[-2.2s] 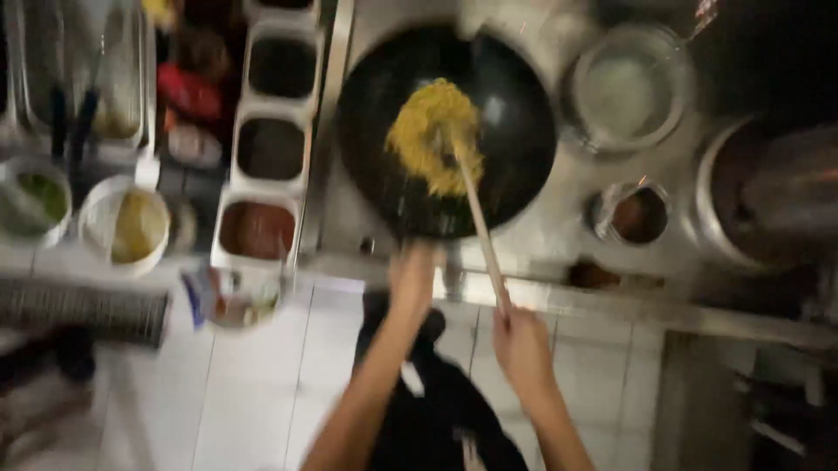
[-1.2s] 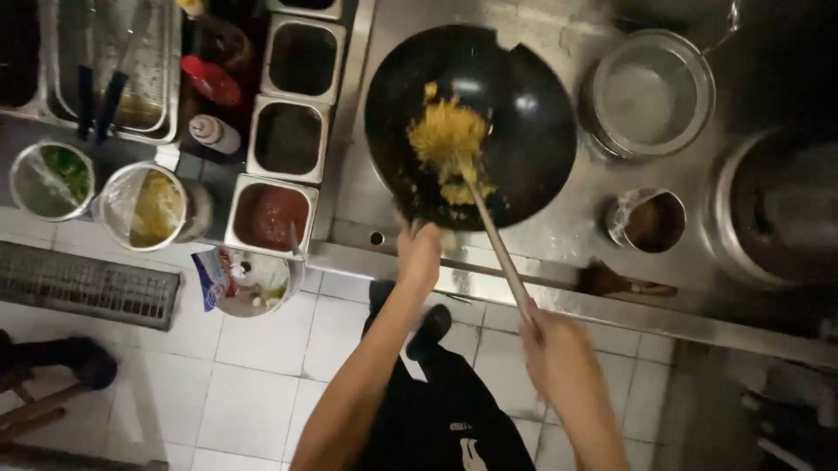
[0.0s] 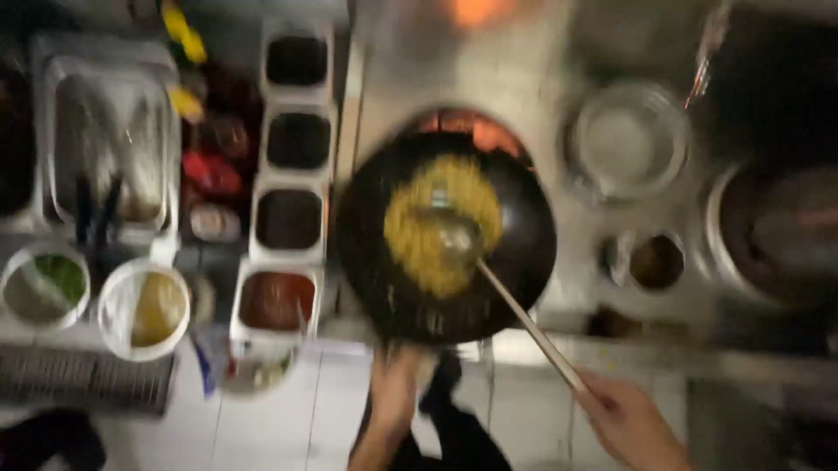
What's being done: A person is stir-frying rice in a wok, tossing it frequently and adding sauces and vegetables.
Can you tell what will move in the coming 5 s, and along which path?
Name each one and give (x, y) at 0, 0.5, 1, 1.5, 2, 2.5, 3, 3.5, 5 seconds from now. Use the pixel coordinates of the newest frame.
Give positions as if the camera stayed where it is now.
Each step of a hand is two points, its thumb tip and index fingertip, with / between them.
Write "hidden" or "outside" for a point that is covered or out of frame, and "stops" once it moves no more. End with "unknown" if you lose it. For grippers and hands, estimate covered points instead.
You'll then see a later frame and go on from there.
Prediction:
black wok: (445, 238) (460, 215) (463, 192) (468, 194) (471, 194) (451, 225) (466, 188) (467, 171) (456, 196)
long metal ladle: (513, 304) (499, 296) (505, 252) (547, 256) (524, 268) (537, 321) (523, 307) (498, 272) (500, 301)
yellow fried rice: (441, 225) (462, 207) (461, 204) (464, 230) (468, 183) (454, 186) (461, 207) (450, 192) (448, 217)
folded beige cloth: (416, 360) (430, 337) (445, 307) (446, 313) (457, 317) (443, 351) (453, 298) (457, 282) (450, 311)
left hand: (425, 336)/(410, 315) (427, 316)/(415, 302) (438, 334)/(441, 316) (444, 317)/(424, 306) (453, 309)/(423, 289) (443, 345)/(436, 329) (436, 303)/(435, 297) (450, 289)/(443, 277) (449, 309)/(431, 283)
right hand: (567, 372)/(563, 375) (550, 358)/(549, 355) (558, 345)/(558, 350) (594, 338)/(595, 325) (575, 366)/(569, 339) (589, 426)/(582, 389) (575, 402)/(570, 374) (538, 368)/(535, 343) (554, 396)/(551, 368)

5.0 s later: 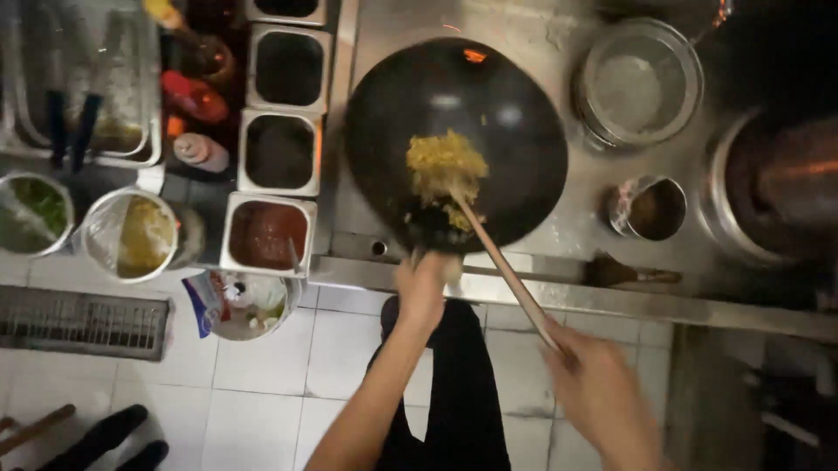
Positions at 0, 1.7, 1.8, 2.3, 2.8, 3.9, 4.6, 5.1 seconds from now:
black wok: (456, 147) (466, 171) (469, 128) (457, 169) (476, 113) (473, 138) (446, 175) (473, 148)
long metal ladle: (498, 258) (550, 224) (505, 191) (537, 235) (503, 203) (527, 256) (530, 279) (568, 254)
yellow fried rice: (446, 167) (454, 188) (469, 145) (451, 194) (465, 125) (469, 163) (450, 139) (475, 172)
folded beige cloth: (445, 268) (451, 298) (453, 257) (445, 294) (459, 241) (464, 252) (441, 306) (462, 275)
left hand: (444, 265)/(426, 240) (443, 285)/(430, 265) (440, 266)/(437, 258) (440, 280)/(431, 267) (456, 245)/(449, 231) (458, 255)/(456, 255) (438, 298)/(432, 280) (458, 265)/(457, 253)
right hand: (550, 354)/(549, 326) (599, 308)/(593, 297) (562, 293)/(555, 281) (600, 321)/(597, 310) (555, 319)/(549, 286) (584, 357)/(580, 330) (579, 388)/(580, 353) (591, 355)/(597, 344)

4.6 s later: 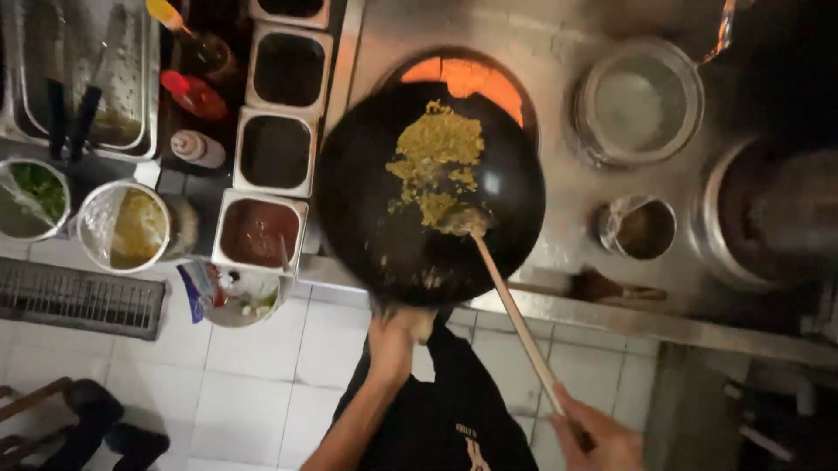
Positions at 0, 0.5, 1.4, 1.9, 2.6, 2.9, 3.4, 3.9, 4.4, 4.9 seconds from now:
black wok: (431, 194) (458, 169) (462, 125) (455, 112) (445, 121) (450, 123) (458, 127) (454, 134) (461, 129) (459, 122)
long metal ladle: (508, 301) (548, 277) (519, 210) (519, 210) (519, 210) (519, 210) (507, 216) (480, 206) (500, 175) (500, 196)
yellow fried rice: (437, 157) (461, 191) (451, 142) (451, 142) (451, 142) (451, 142) (453, 151) (445, 148) (459, 141) (457, 130)
folded beige cloth: (418, 323) (439, 294) (462, 255) (455, 236) (450, 242) (448, 249) (452, 249) (457, 254) (458, 250) (456, 243)
left hand: (414, 316)/(411, 297) (436, 285)/(437, 272) (455, 254)/(448, 258) (453, 241)/(443, 250) (448, 239)/(451, 244) (445, 264)/(447, 261) (446, 243)/(450, 239) (460, 238)/(456, 241) (453, 245)/(456, 240) (451, 243)/(450, 233)
right hand: (546, 414)/(549, 380) (561, 381)/(568, 371) (468, 143)/(469, 132) (462, 140)/(461, 136) (633, 203)/(627, 188) (610, 237)/(604, 225) (550, 293)/(547, 269) (525, 274)/(523, 253) (530, 250)/(533, 231) (539, 267)/(539, 251)

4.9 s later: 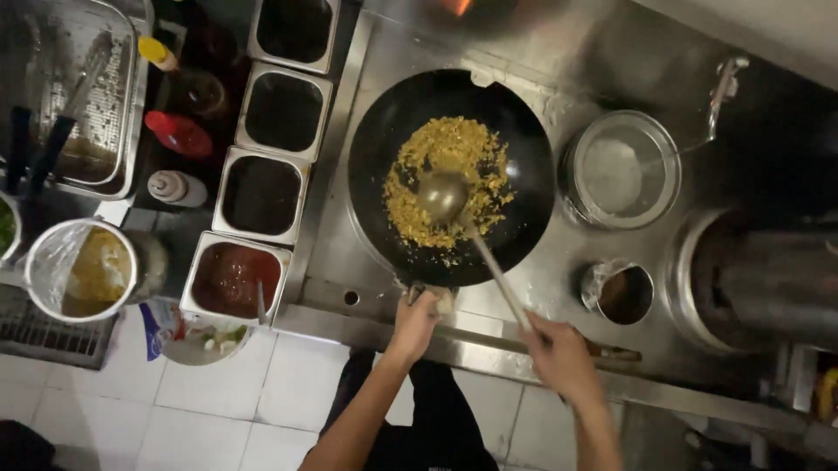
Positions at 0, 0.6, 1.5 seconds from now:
long metal ladle: (487, 255) (487, 238) (521, 278)
right hand: (523, 335)/(523, 315) (501, 317)/(506, 299) (567, 395)/(567, 361)

